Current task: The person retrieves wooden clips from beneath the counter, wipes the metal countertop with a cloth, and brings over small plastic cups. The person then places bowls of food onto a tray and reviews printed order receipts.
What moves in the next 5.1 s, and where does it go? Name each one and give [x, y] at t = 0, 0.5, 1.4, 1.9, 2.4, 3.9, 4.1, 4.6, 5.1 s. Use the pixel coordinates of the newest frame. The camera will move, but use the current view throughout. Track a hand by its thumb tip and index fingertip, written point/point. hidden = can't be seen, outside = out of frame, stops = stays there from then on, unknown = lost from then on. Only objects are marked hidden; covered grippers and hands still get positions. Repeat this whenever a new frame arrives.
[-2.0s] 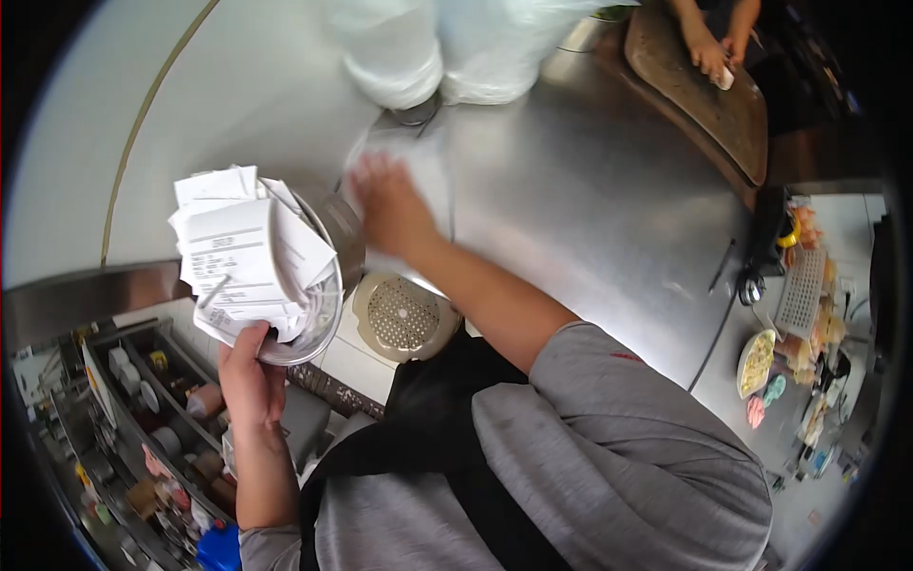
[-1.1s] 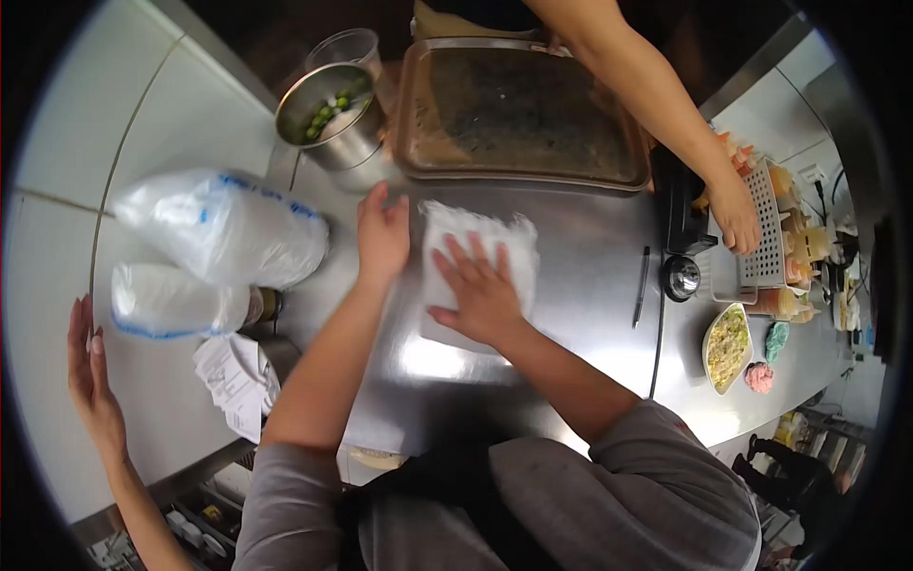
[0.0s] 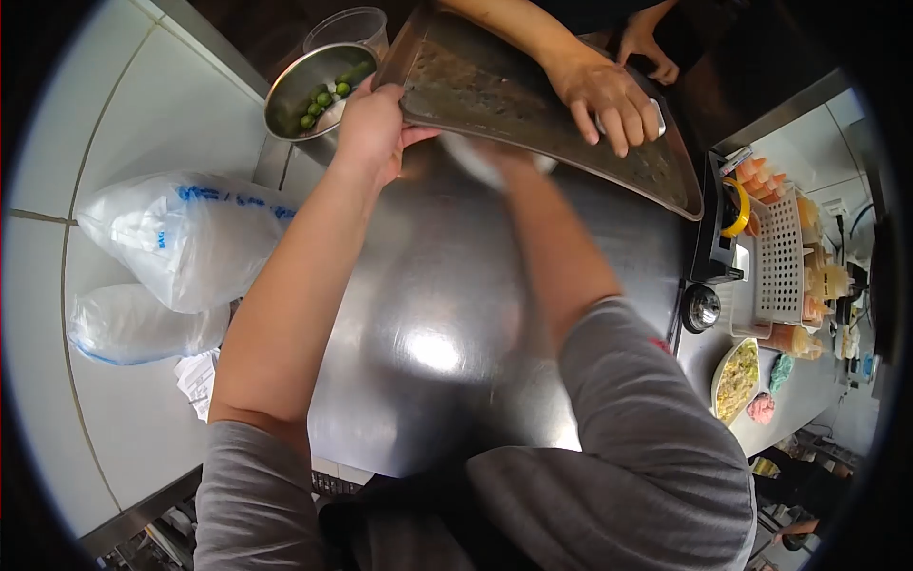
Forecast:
white wiping cloth: [488, 157] [576, 170] [349, 158] [635, 192] [363, 438] [695, 389] [680, 359] [656, 475] [747, 451]
brown rectangular tray: [542, 107] [532, 97] [562, 102] stops
steel pot of small green limes: [321, 97] [321, 97] [258, 70] [282, 133] [277, 139] [327, 160] stops
black pen: [675, 317] [675, 317] [675, 317] [675, 317] [675, 317] [650, 340] [604, 371] [756, 301] [756, 169]
left hand: [401, 86]/[409, 71] [378, 84]/[388, 74] [279, 90]/[271, 78] [296, 143]/[287, 135] [322, 161]/[310, 140] [658, 371]/[675, 359] [616, 400]/[629, 391] [776, 346]/[789, 341] [778, 219]/[771, 205]
right hand: [461, 117]/[474, 83] [542, 127]/[571, 100] [294, 166]/[305, 127] [618, 143]/[636, 124] [362, 465]/[338, 423] [681, 393]/[702, 368] [661, 362]/[681, 334] [649, 485]/[654, 465] [732, 448]/[748, 433]

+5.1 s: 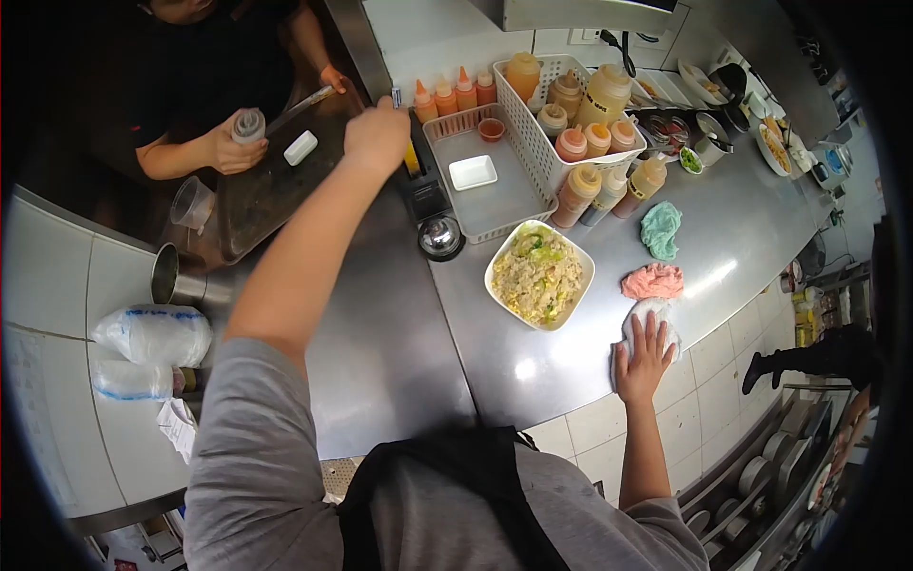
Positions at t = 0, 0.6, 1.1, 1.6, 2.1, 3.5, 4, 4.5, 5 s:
white wiping cloth: [649, 340] [650, 334] [604, 346] [477, 323] [514, 309] hidden hidden hidden hidden
square white bowl of fried rice: [539, 274] [539, 274] [525, 288] [388, 368] [380, 376] [410, 450] hidden hidden hidden
left hand: [399, 121]/[398, 115] [445, 105]/[454, 92] [477, 295]/[485, 285] [328, 380]/[338, 366] [329, 385]/[339, 373] [346, 550]/[332, 540] outside outside outside
right hand: [621, 346]/[636, 319] [620, 345]/[640, 314] [576, 348]/[593, 308] [450, 352]/[446, 311] [477, 327]/[499, 282] [282, 389]/[275, 369] [357, 516]/[348, 505] [273, 520]/[270, 513] [186, 499]/[186, 494]

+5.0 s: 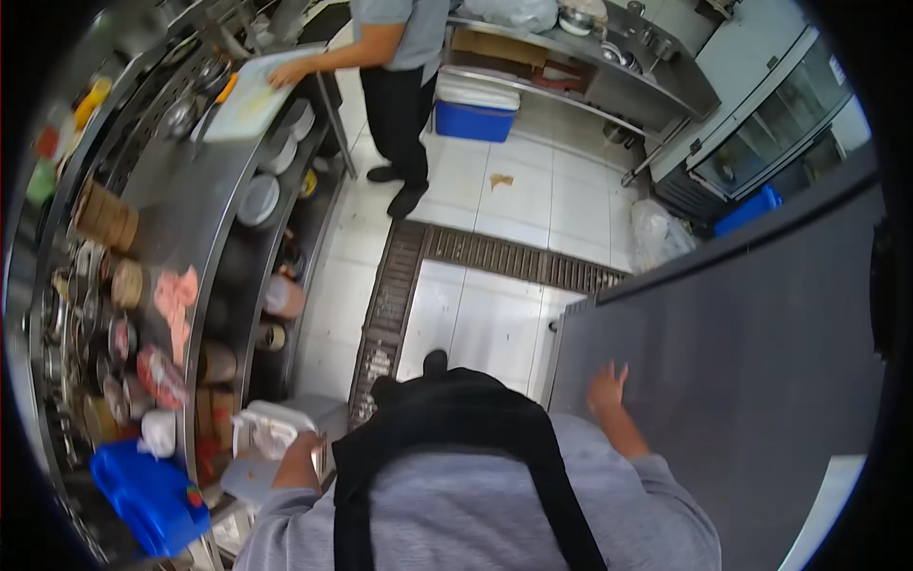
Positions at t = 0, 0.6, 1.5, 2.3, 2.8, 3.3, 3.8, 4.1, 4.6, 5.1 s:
stack of steel bowls: [576, 20] [576, 20] [572, 10] [585, 24] [579, 42] [561, 9] [561, 9] hidden hidden hidden
stack of small white cups: hidden hidden hidden hidden hidden outside outside [336, 5] [406, 18] [542, 109]
left hand: [327, 434]/[314, 429] [407, 69]/[374, 69] [432, 28]/[428, 32] outside outside outside outside [326, 6]/[331, 3] [403, 16]/[389, 25] [554, 111]/[537, 127]
right hand: [594, 389]/[597, 379] [577, 189]/[578, 182] [583, 16]/[583, 23] [598, 32]/[600, 34] [585, 32]/[588, 40] outside outside outside outside [467, 110]/[458, 124]

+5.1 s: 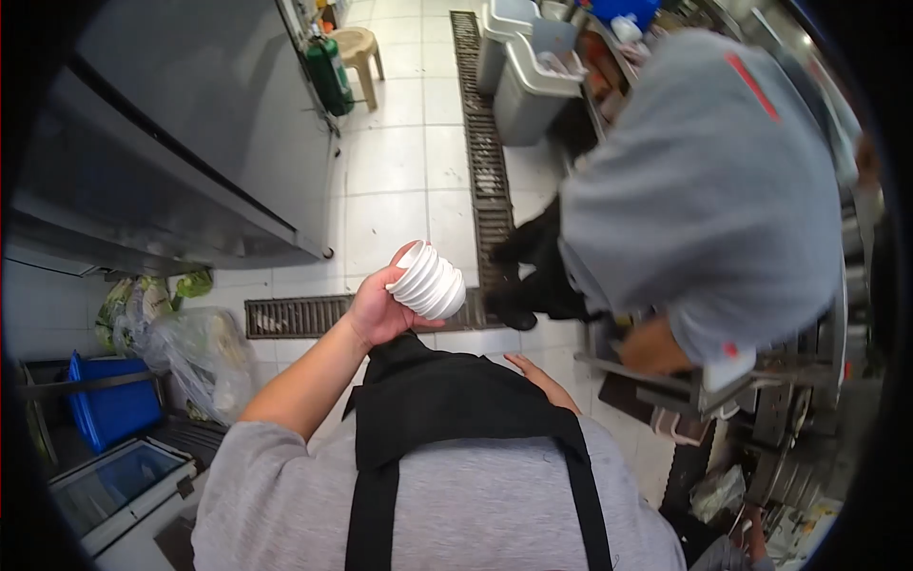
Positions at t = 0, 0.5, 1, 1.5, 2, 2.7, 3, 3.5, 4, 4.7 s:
stack of small white cups: [427, 281] [382, 46] [333, 6] outside outside outside outside outside stops
left hand: [408, 269]/[429, 242] [365, 38]/[378, 34] [323, 3]/outside outside outside outside outside outside outside outside
right hand: [509, 379]/[512, 352] [462, 189]/[468, 191] outside/[470, 5] [493, 22]/[499, 28] outside outside outside outside outside outside

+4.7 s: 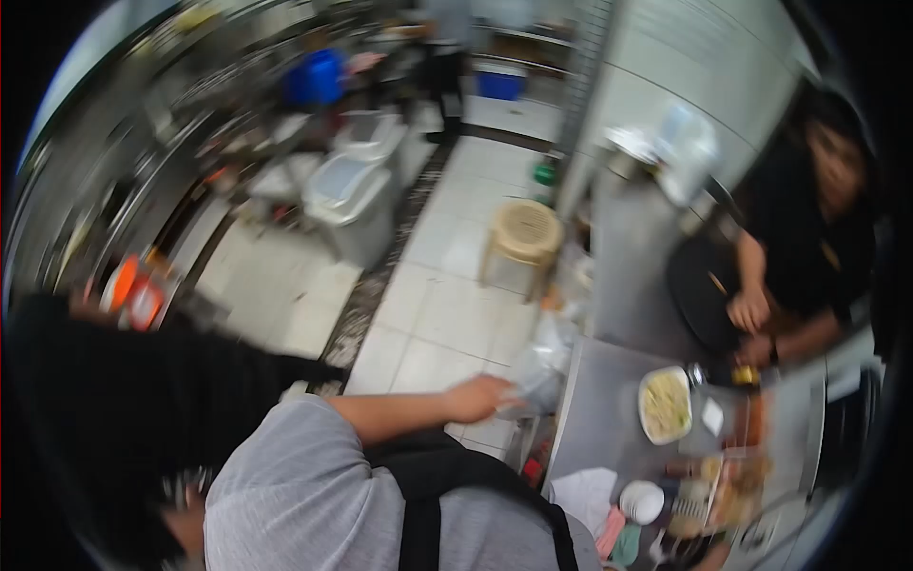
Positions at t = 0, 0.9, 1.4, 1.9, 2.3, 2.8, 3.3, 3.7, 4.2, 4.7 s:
small metal spoon: hidden hidden hidden hidden hidden hidden hidden [718, 539] [721, 547] outside
left hand: [489, 410]/[523, 400] [259, 508]/[258, 495] [293, 559]/[295, 548] [258, 525]/[269, 514] [347, 522]/[358, 518] [390, 488]/[394, 482] [550, 533]/[550, 536] outside/[574, 568] [597, 570]/[606, 555] outside/[610, 558]
right hand: [737, 496]/[738, 501] [325, 487]/[332, 471] [314, 514]/[317, 499] [374, 540]/[373, 520] [426, 570]/[441, 550] outside [718, 547]/[721, 543] [712, 547]/[712, 544] [717, 560]/[719, 553] outside

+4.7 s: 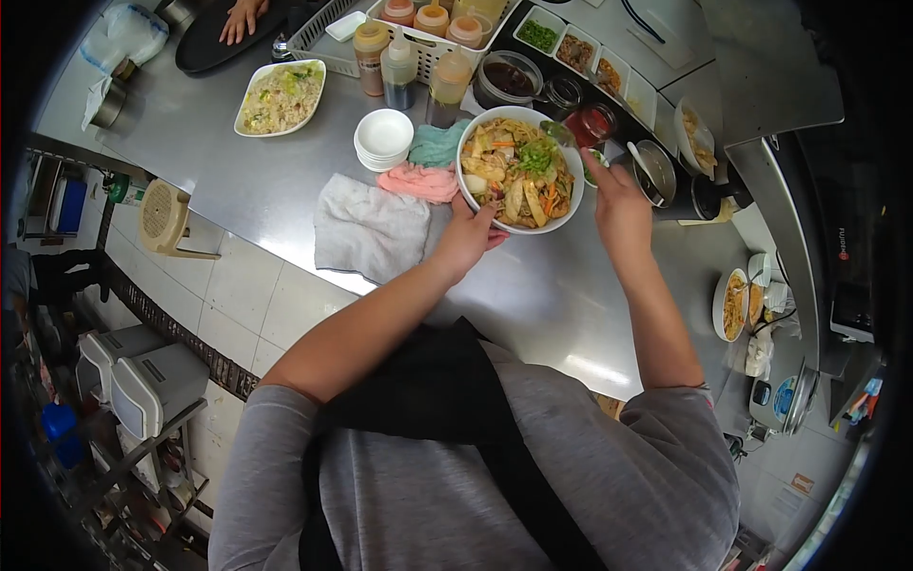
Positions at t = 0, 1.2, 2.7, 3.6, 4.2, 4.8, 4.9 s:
round white bowl of noodles: [519, 170] [516, 171] [230, 265] [247, 201] [239, 199] [230, 193] [244, 193]
small metal spoon: [565, 138] [558, 48] hidden hidden hidden hidden hidden
pink cloth: [418, 181] [418, 181] [418, 181] [300, 139] [289, 222] [264, 275] [304, 256]
left hand: [492, 203]/[473, 188] [460, 228]/[466, 220] [199, 282]/[221, 264] [225, 160]/[242, 152] [229, 158]/[246, 149] [214, 196]/[230, 181] [217, 194]/[231, 205]
right hand: [599, 183]/[587, 157] [562, 55]/[565, 50] [373, 229]/[374, 207] [285, 148]/[278, 138] [265, 257]/[263, 239] [254, 252]/[266, 253] [290, 227]/[298, 231]

